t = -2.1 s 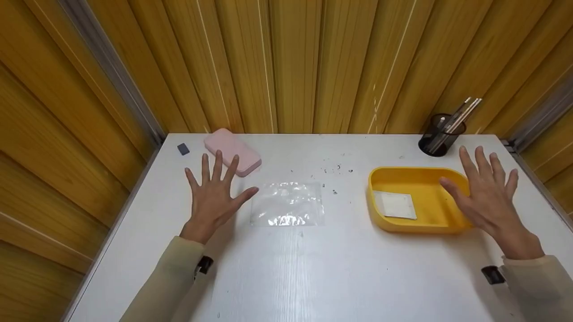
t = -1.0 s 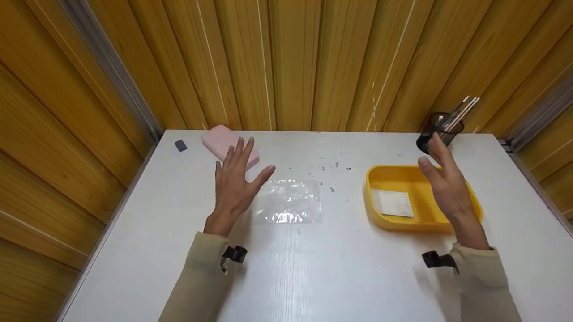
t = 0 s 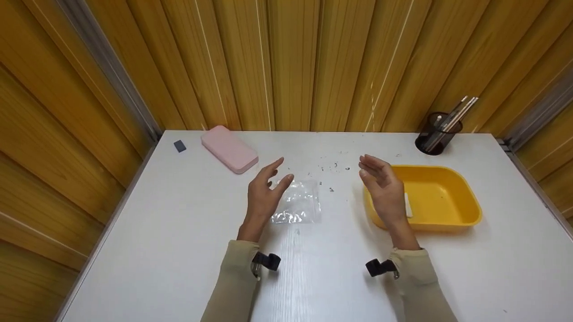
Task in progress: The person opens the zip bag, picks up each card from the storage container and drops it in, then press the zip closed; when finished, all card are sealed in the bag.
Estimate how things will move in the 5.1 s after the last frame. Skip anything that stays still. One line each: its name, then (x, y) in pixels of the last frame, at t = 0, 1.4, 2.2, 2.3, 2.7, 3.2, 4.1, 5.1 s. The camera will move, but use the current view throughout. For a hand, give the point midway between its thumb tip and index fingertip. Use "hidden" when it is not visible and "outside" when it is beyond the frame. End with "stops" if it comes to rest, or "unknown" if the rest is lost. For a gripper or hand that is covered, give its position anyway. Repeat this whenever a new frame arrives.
clear plastic zip bag: (288, 202) (288, 202) (288, 202) (288, 202) (284, 200) (283, 197) (284, 195) (288, 187)
left hand: (292, 169) (312, 190) (311, 191) (311, 191) (314, 192) (315, 189) stops
right hand: (368, 167) (332, 193) (328, 194) (328, 194) (321, 195) stops

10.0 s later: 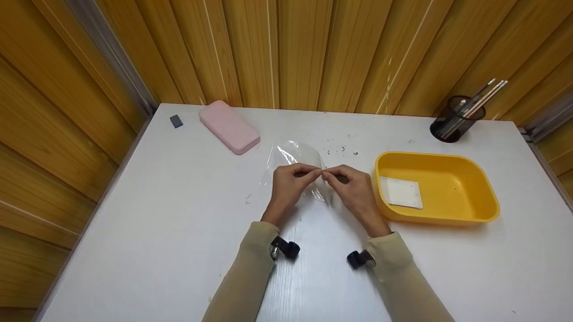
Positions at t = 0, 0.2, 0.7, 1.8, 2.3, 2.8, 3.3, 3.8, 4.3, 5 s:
clear plastic zip bag: (295, 168) (298, 166) (299, 164) (298, 162) (295, 165) (297, 168) (295, 166) (298, 169) (299, 165) (316, 157)
left hand: (325, 173) (325, 173) (325, 173) (323, 171) (323, 172) (320, 171) (319, 169) (317, 168) (318, 173) (305, 167)
right hand: (328, 176) (328, 177) (326, 177) (327, 175) (331, 175) (330, 173) (329, 174) (332, 171) (329, 176) (346, 170)

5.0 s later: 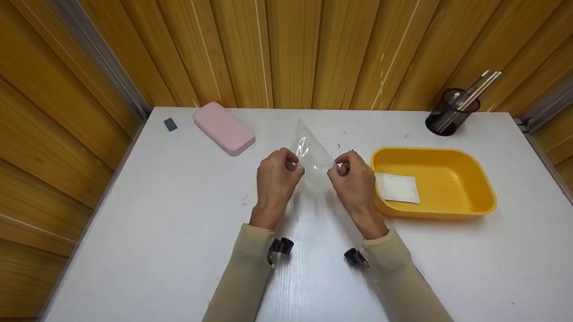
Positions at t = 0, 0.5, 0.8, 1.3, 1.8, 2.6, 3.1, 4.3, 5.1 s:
clear plastic zip bag: (311, 156) (312, 151) (311, 149) (314, 149) (317, 152) (313, 149) (308, 146) (316, 150) (319, 145)
left hand: (300, 166) (309, 163) (308, 164) (307, 165) (299, 164) (301, 159) (315, 159) (313, 156) (301, 158)
right hand: (342, 168) (339, 165) (338, 163) (338, 167) (349, 163) (337, 160) (333, 158) (333, 160) (348, 158)

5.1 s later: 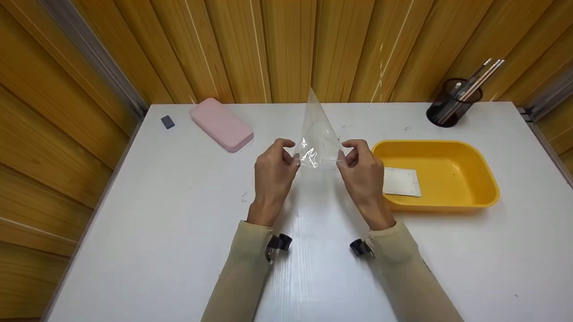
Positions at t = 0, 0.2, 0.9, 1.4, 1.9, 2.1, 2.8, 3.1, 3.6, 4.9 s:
clear plastic zip bag: (317, 140) (317, 142) (311, 143) (314, 157) (310, 165) (310, 164) (299, 158) stops
white rectangular card: (399, 182) (399, 182) (399, 182) (399, 182) (399, 182) (399, 182) (399, 182) (399, 182) (399, 182) (404, 164)
left hand: (299, 153) (300, 154) (302, 153) (313, 147) (308, 149) (304, 147) (291, 144) stops
right hand: (348, 152) (345, 153) (337, 153) (336, 153) (330, 159) (330, 158) (389, 146) (414, 151) (412, 169) (429, 157)

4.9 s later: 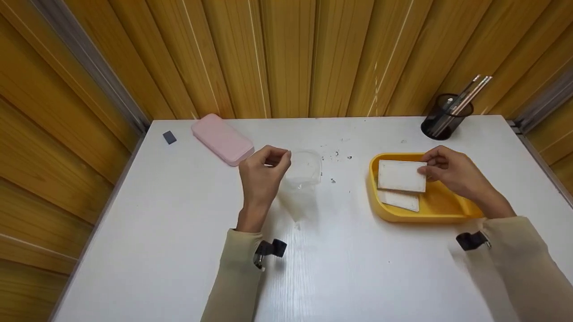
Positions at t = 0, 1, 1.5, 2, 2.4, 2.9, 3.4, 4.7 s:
clear plastic zip bag: (301, 171) (302, 176) (302, 178) (300, 181) (300, 181) (302, 180) (304, 181) (309, 184)
white rectangular card: (402, 176) (370, 160) (337, 167) (324, 175) (318, 175) (317, 190) (313, 189) (308, 187)
left hand: (292, 157) (293, 159) (296, 161) (296, 162) (294, 161) (297, 162) (300, 163) (303, 163)
right hand: (426, 169) (397, 145) (361, 154) (342, 164) (335, 168) (327, 177) (321, 177) (315, 172)

